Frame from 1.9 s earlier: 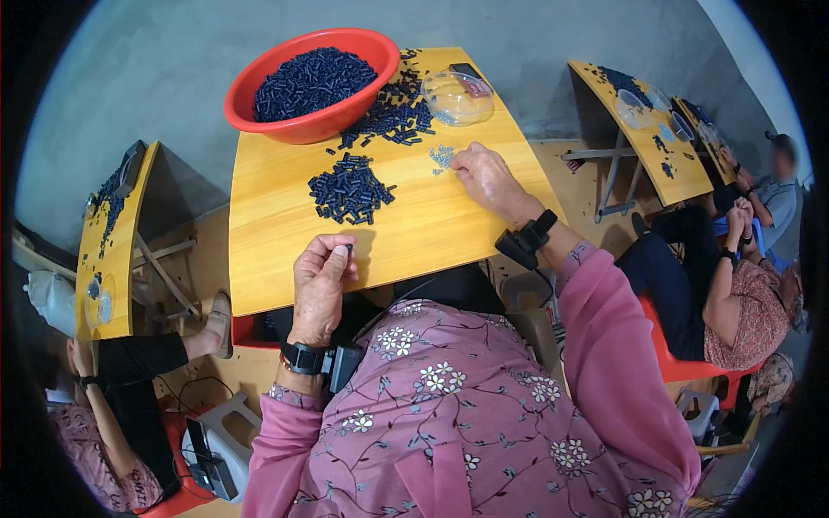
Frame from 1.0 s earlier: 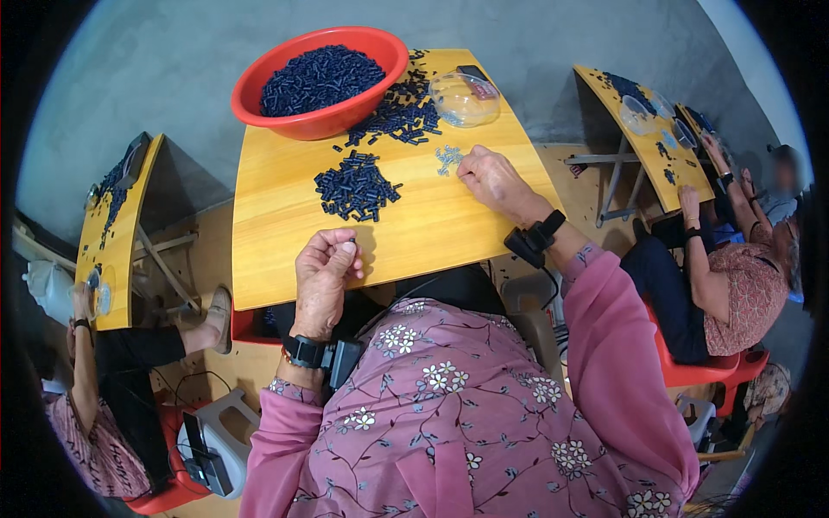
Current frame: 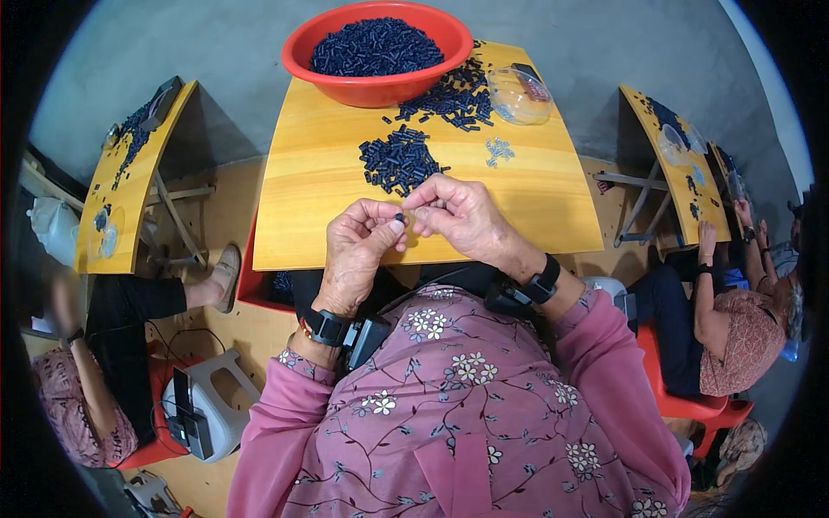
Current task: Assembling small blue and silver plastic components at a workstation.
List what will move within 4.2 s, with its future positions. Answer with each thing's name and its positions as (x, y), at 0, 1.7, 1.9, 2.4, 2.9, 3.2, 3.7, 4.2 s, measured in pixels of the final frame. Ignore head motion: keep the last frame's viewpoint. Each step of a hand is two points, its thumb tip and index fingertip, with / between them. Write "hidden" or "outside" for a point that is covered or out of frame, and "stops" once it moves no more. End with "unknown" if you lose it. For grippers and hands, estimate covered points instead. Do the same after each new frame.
dark blue plastic sleeve: (399, 218) (395, 219) (399, 222) (399, 217) (417, 235) (373, 209) (349, 206) (355, 201)
left hand: (400, 222)/(397, 215) (388, 221)/(382, 219) (389, 222)/(384, 223) (391, 219)/(387, 220) (415, 238)/(408, 237) (371, 212)/(370, 204) (354, 208)/(350, 201) (361, 206)/(357, 198)
right hand: (417, 212)/(409, 206) (413, 214)/(400, 211) (416, 217)/(402, 215) (412, 218)/(405, 213) (426, 238)/(419, 231) (424, 205)/(417, 203) (427, 184)/(415, 177) (429, 215)/(419, 208)

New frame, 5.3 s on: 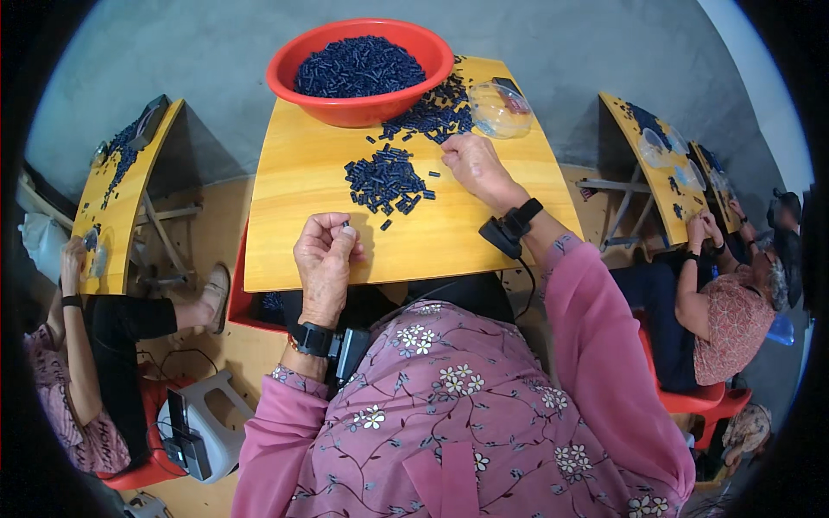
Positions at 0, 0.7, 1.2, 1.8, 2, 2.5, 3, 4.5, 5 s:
dark blue plastic sleeve: (346, 224) (364, 225) (383, 234) (387, 239) (387, 238) (390, 245) (393, 250) (392, 244) (391, 244)
small dark blue plastic insert: hidden (398, 209) (391, 223) (388, 229) (388, 230) (392, 241) (393, 248) (393, 242) (391, 241)
left hand: (350, 228)/(346, 220) (365, 231)/(362, 222) (382, 241)/(380, 233) (382, 245)/(386, 238) (382, 244)/(385, 237) (383, 248)/(386, 243) stops
right hand: (450, 152)/(447, 146) (407, 208)/(398, 203) (399, 221)/(390, 212) (399, 224)/(389, 217) (399, 226)/(388, 220) (400, 239)/(392, 233) (402, 249)/(392, 241) (401, 237)/(395, 232) (395, 237)/(392, 233)

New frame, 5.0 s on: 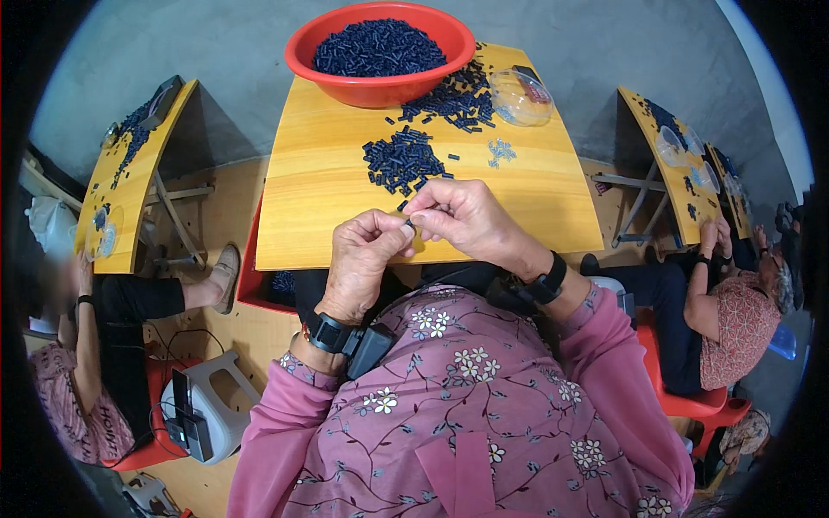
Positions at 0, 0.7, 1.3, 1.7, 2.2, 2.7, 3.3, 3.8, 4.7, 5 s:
dark blue plastic sleeve: (409, 225) (407, 224) (411, 229) (250, 196) hidden hidden hidden hidden hidden hidden
dark blue plastic sleeve: (402, 205) (402, 205) (402, 205) (402, 205) (401, 209) (418, 223) (407, 229) stops
tiny silver spring: hidden hidden hidden hidden hidden hidden hidden hidden (459, 195) (417, 215)
left hand: (407, 230)/(407, 231) (395, 227)/(401, 230) (407, 231)/(410, 233) (254, 195)/(248, 200) (228, 222)/(219, 223) (401, 219)/(394, 214) (399, 230)/(406, 223) (395, 226)/(400, 223) (403, 228)/(405, 221) (401, 231)/(403, 225)
right hand: (415, 219)/(411, 214) (405, 246)/(406, 225) (412, 249)/(410, 229) (446, 207)/(443, 191) (421, 204)/(419, 207) (419, 227)/(421, 216) (520, 163)/(514, 154) (518, 170)/(512, 166) (466, 193)/(461, 191) (425, 213)/(421, 207)

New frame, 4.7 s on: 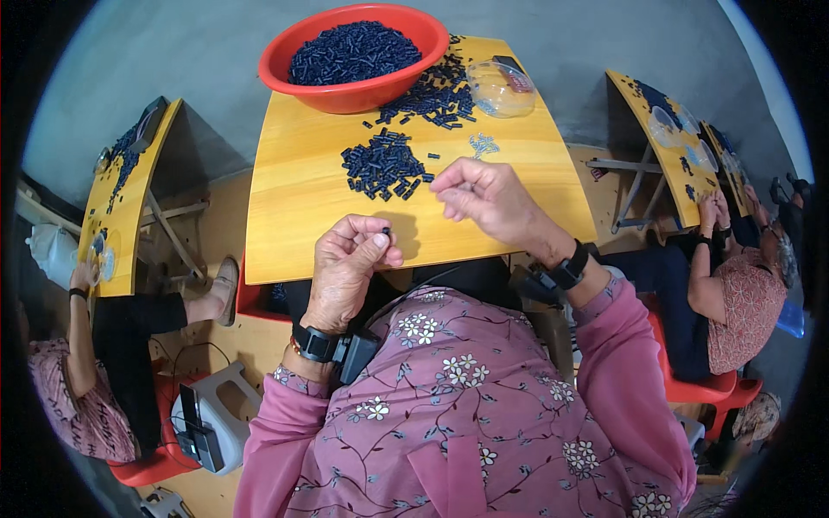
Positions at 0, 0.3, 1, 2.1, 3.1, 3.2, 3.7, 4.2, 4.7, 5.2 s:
dark blue plastic sleeve: (386, 231) (383, 234) (378, 233) (363, 226) (351, 221) (354, 221) (374, 228) stops
tiny silver spring: (437, 196) (393, 220) (380, 229) hidden hidden hidden hidden hidden hidden hidden
left hand: (381, 234)/(384, 227) (379, 238)/(381, 231) (377, 237)/(372, 234) (362, 227)/(365, 221) (350, 222)/(349, 214) (354, 224)/(354, 215) (371, 231)/(370, 224) (369, 231)/(371, 228) stops
right hand: (444, 193)/(439, 191) (401, 217)/(397, 211) (388, 226)/(382, 223) (397, 218)/(390, 220) (396, 214)/(395, 212) (396, 219)/(392, 218) (393, 213)/(386, 210) (389, 219)/(382, 220) (397, 226)/(381, 224) (391, 236)/(376, 216)

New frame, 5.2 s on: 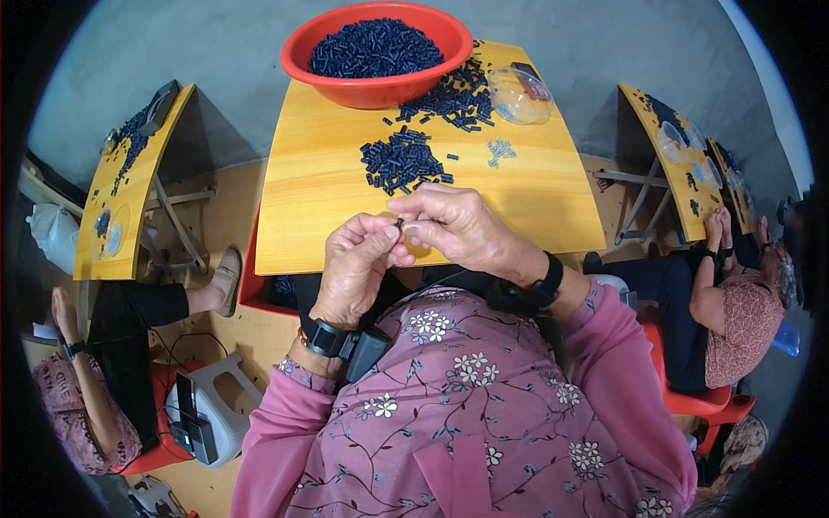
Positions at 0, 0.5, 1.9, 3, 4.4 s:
dark blue plastic sleeve: (399, 224) (398, 224) (345, 203) hidden hidden
dark blue plastic sleeve: hidden hidden hidden (451, 197) (406, 230)
left hand: (389, 228)/(394, 227) (386, 228)/(397, 228) (339, 213)/(339, 215) (328, 201)/(325, 186) (400, 230)/(405, 229)
right hand: (412, 232)/(398, 212) (403, 250)/(401, 225) (431, 232)/(434, 225) (462, 204)/(465, 199) (511, 164)/(514, 168)

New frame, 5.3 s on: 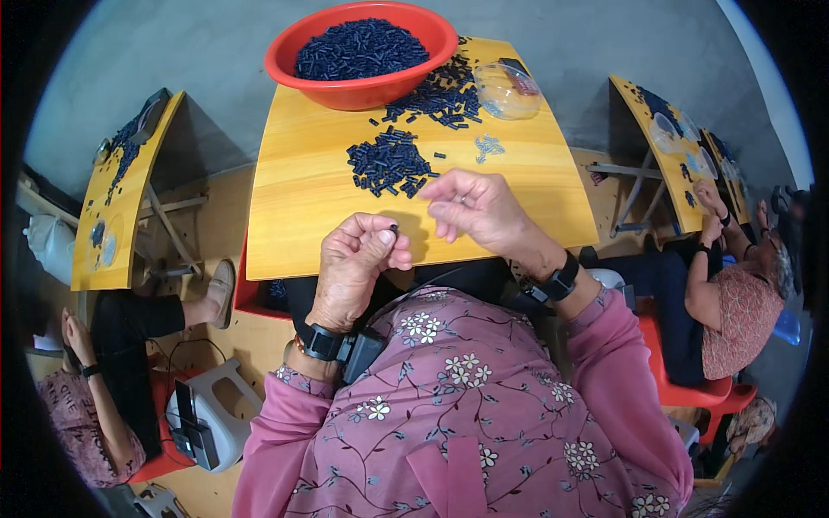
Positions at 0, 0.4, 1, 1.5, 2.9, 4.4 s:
dark blue plastic sleeve: (394, 228) (395, 230) (396, 230) hidden (355, 217) (377, 222)
tiny silver spring: (426, 202) (395, 222) (397, 226) hidden hidden hidden
small dark blue plastic insert: hidden hidden hidden hidden (436, 175) (385, 215)
left hand: (386, 231)/(391, 227) (387, 230)/(392, 225) (388, 232)/(393, 226) (384, 230)/(388, 228) (352, 219)/(355, 213) (373, 225)/(375, 221)
right hand: (434, 204)/(430, 202) (402, 218)/(396, 214) (406, 229)/(399, 226) (399, 233)/(392, 230) (449, 174)/(439, 170) (394, 208)/(385, 207)

